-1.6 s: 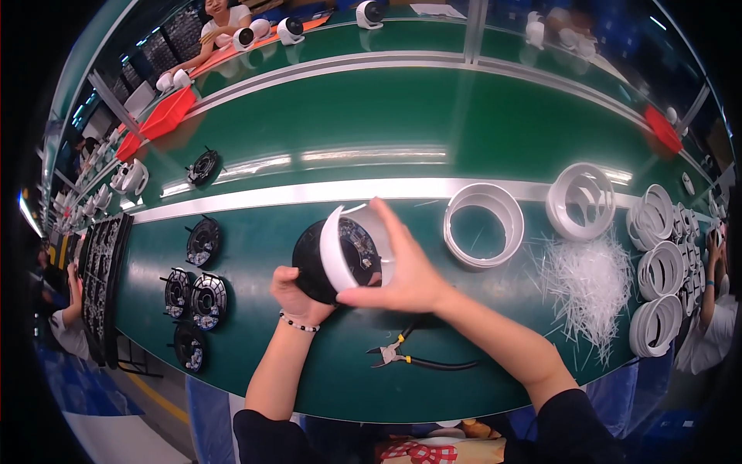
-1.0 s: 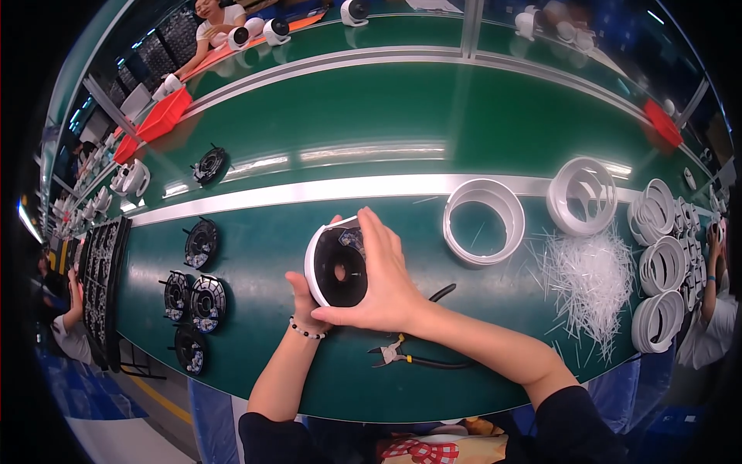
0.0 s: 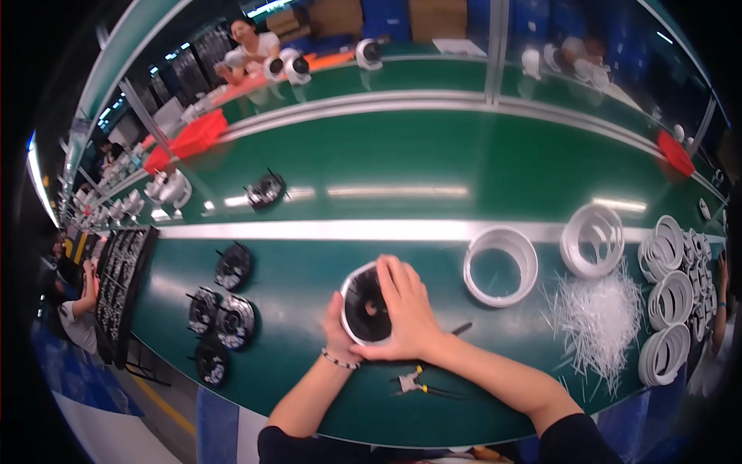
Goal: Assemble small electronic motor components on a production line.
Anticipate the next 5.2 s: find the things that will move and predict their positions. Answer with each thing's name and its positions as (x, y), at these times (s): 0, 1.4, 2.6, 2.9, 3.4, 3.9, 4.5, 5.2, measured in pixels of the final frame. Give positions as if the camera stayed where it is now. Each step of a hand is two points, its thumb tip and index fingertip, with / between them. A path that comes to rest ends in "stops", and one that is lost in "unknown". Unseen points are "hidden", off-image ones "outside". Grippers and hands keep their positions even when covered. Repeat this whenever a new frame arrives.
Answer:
black round circuit plate: (370, 306) (387, 319) (421, 168) (460, 172) stops
white plastic ring: (371, 304) (387, 314) (421, 165) (460, 170) stops
black round circuit plate: (265, 190) (265, 190) (265, 190) (379, 165) (356, 182) (328, 278) (321, 278) (355, 301)
white plastic ring: (501, 264) (501, 264) (501, 264) (499, 264) (502, 248) (395, 303) (390, 291) (372, 292)
left hand: (328, 288)/(372, 274) (361, 292)/(365, 279) (383, 174)/(373, 176) (363, 154)/(345, 156) (334, 180)/(318, 169) (308, 276)/(297, 261) (322, 295)/(293, 265) (338, 316)/(346, 276)
right hand: (360, 344)/(383, 259) (362, 337)/(374, 285) (495, 240)/(501, 210) (501, 238)/(501, 229) (515, 215)/(516, 210) (427, 281)/(418, 264) (383, 327)/(401, 247) (376, 336)/(388, 239)

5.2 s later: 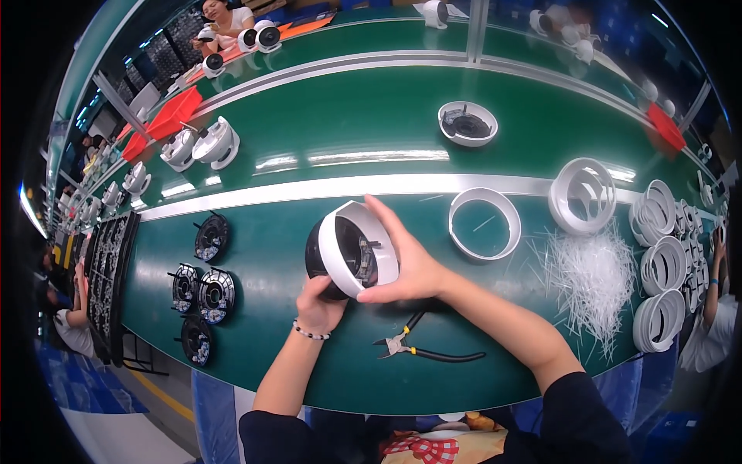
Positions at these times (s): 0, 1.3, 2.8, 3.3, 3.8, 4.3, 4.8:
black round circuit plate: (340, 255) (336, 267) (308, 271) (348, 196) (385, 129) (340, 129) (340, 129)
white plastic ring: (358, 248) (343, 259) (307, 271) (345, 192) (383, 128) (304, 120) (304, 120)
black and yellow cutting pliers: (414, 341) (414, 341) (414, 341) (414, 341) (387, 342) (387, 220) (288, 77)
left hand: (324, 278)/(331, 237) (296, 259)/(328, 238) (277, 259)/(324, 236) (317, 180)/(358, 162) (360, 117)/(359, 117) (262, 136)/(255, 123) (267, 127)/(264, 124)
right hand: (365, 296)/(373, 194) (335, 303)/(378, 215) (324, 320)/(339, 216) (342, 248)/(399, 157) (417, 379)/(397, 315) (409, 221)/(368, 179) (313, 57)/(289, 55)

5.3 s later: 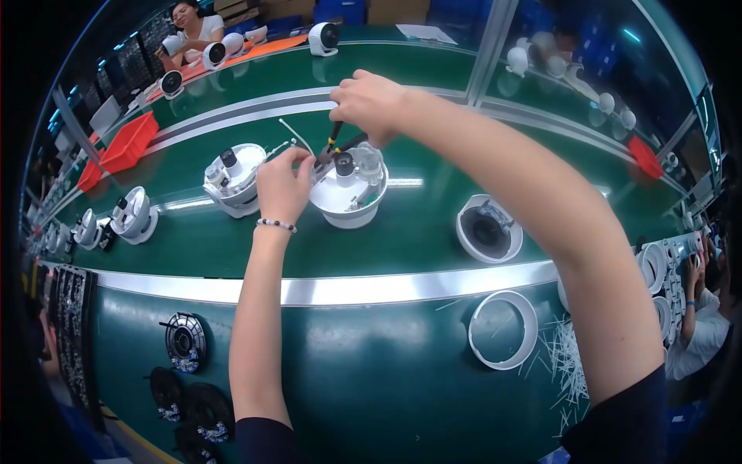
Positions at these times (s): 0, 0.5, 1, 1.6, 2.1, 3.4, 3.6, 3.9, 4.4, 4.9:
black and yellow cutting pliers: (336, 144) (339, 146) (337, 143) (336, 138) (310, 59) (248, 154) (251, 154) (257, 160) (256, 147) (258, 145)
left hand: (310, 159)/(307, 158) (309, 155)/(307, 156) (314, 147)/(310, 149) (304, 144)/(304, 147) (428, 314)/(453, 296) (260, 137)/(266, 132) (264, 135)/(268, 129) (261, 135)/(266, 128) (261, 130)/(266, 124) (261, 127)/(270, 121)
right hand: (376, 134)/(351, 120) (384, 135)/(358, 118) (386, 136)/(362, 122) (393, 124)/(373, 118) (402, 56)/(363, 24) (310, 167)/(311, 138) (311, 170)/(317, 142) (313, 179)/(329, 149) (311, 171)/(330, 142) (314, 170)/(333, 139)

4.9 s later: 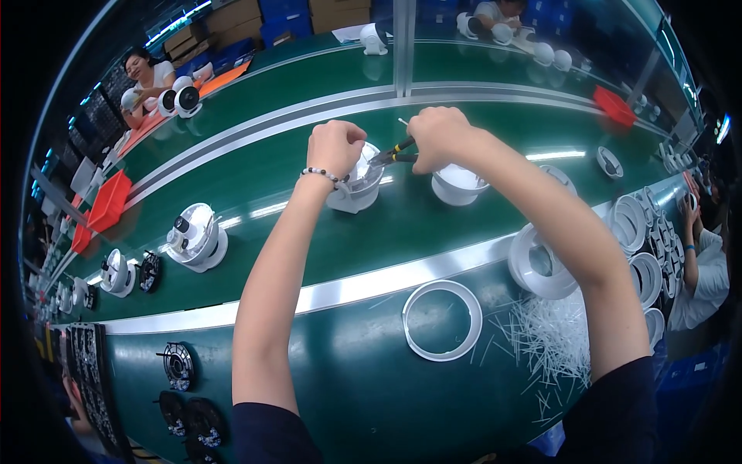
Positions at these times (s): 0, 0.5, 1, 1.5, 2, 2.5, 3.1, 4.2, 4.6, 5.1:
black round circuit plate: (150, 273) (150, 273) (150, 273) (150, 273) (150, 273) (150, 273) (150, 273) (191, 260) (218, 306) (211, 322)
white plastic ring: (442, 320) (442, 320) (442, 320) (442, 320) (442, 320) (442, 320) (442, 320) (442, 320) (316, 359) (295, 381)
black and yellow cutting pliers: (395, 153) (410, 156) (344, 67) (273, 225) (281, 203) (282, 199) (319, 153) (272, 428) (263, 431) (263, 431)
left hand: (357, 142)/(361, 137) (365, 132)/(368, 127) (424, 254)/(452, 243) (243, 196)/(237, 192) (229, 206)/(224, 205) (231, 206)/(225, 205) (239, 206)/(238, 207) (179, 264)/(174, 250) (205, 318)/(201, 301) (208, 341)/(198, 312)
right hand: (424, 168)/(425, 147) (437, 163)/(436, 143) (372, 81)/(360, 39) (267, 247)/(268, 219) (272, 225)/(273, 203) (269, 226)/(276, 202) (299, 184)/(299, 151) (264, 453)/(243, 422) (337, 408)/(334, 395) (287, 408)/(281, 334)

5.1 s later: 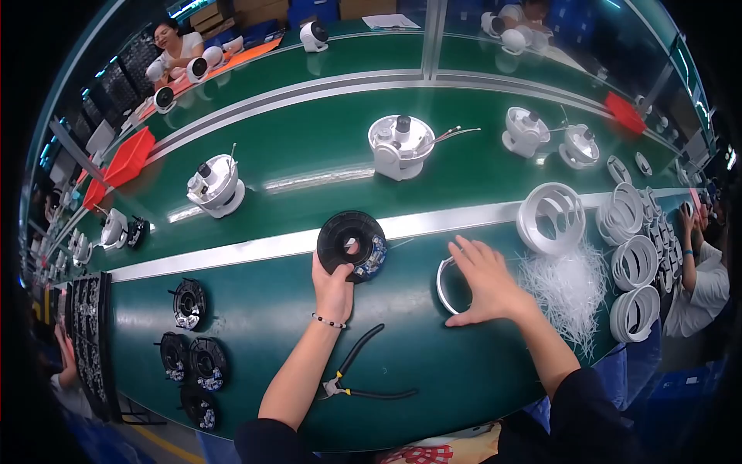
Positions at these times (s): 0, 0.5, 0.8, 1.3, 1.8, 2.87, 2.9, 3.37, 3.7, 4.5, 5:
black round circuit plate: (351, 246) (316, 241) (311, 243) (284, 264) (255, 269) (220, 273) (219, 273) (208, 278) (194, 276) (172, 215) (122, 212)
white plastic ring: (466, 285) (393, 270) (359, 256) (280, 256) (249, 268) (216, 272) (215, 272) (203, 278) (190, 275) (172, 214) (122, 212)
black and yellow cutting pliers: (354, 380) (354, 380) (354, 380) (354, 380) (354, 380) (354, 380) (354, 380) (354, 380) (354, 380) (232, 379) (289, 241)
left hand: (352, 265)/(337, 235) (334, 262)/(319, 236) (334, 266)/(319, 236) (264, 248)/(301, 236) (247, 258)/(281, 238) (219, 254)/(258, 244) (219, 253)/(258, 244) (211, 267)/(240, 258) (202, 266)/(228, 254) (167, 209)/(170, 203) (244, 163)/(250, 158)
right hand: (451, 318)/(457, 243) (382, 304)/(419, 228) (352, 263)/(391, 225) (297, 296)/(318, 206) (261, 302)/(301, 228) (244, 307)/(254, 232) (244, 307)/(253, 233) (235, 315)/(236, 244) (218, 310)/(224, 240) (244, 395)/(209, 350) (253, 271)/(262, 241)

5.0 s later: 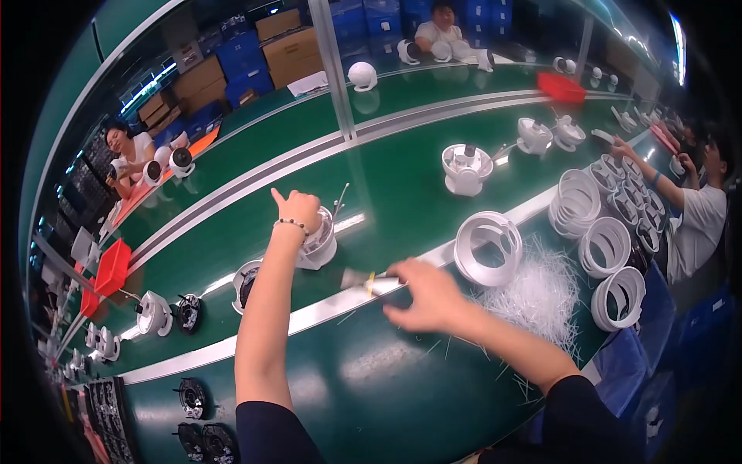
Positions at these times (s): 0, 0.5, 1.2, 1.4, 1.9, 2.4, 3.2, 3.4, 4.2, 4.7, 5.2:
black round circuit plate: (190, 312) (190, 312) (190, 312) (190, 312) (190, 312) (207, 295) (227, 307) (241, 339) (219, 344) (205, 356) (198, 361)
white plastic ring: (488, 247) (488, 247) (488, 247) (488, 247) (488, 247) (488, 247) (459, 255) (438, 260) (286, 356) (239, 338) (226, 335)
black and yellow cutting pliers: (373, 283) (355, 225) (390, 204) (357, 247) (318, 352) (313, 405) (330, 418) stops
left hand: (313, 217)/(316, 210) (317, 220)/(319, 219) (342, 220)/(342, 218) (408, 304)/(412, 280) (419, 379)/(418, 355) (206, 303)/(189, 291) (228, 317)/(223, 298) (234, 342)/(233, 320) (223, 347)/(216, 334) (241, 366)/(223, 338) (205, 354)/(227, 341)
right hand: (394, 310)/(393, 279) (376, 246)/(375, 214) (408, 234)/(413, 206) (374, 280)/(376, 229) (331, 367)/(306, 333) (334, 413)/(313, 384) (490, 271)/(502, 282) (470, 260)/(479, 263) (297, 386)/(288, 318) (228, 341)/(259, 308) (223, 348)/(238, 297)

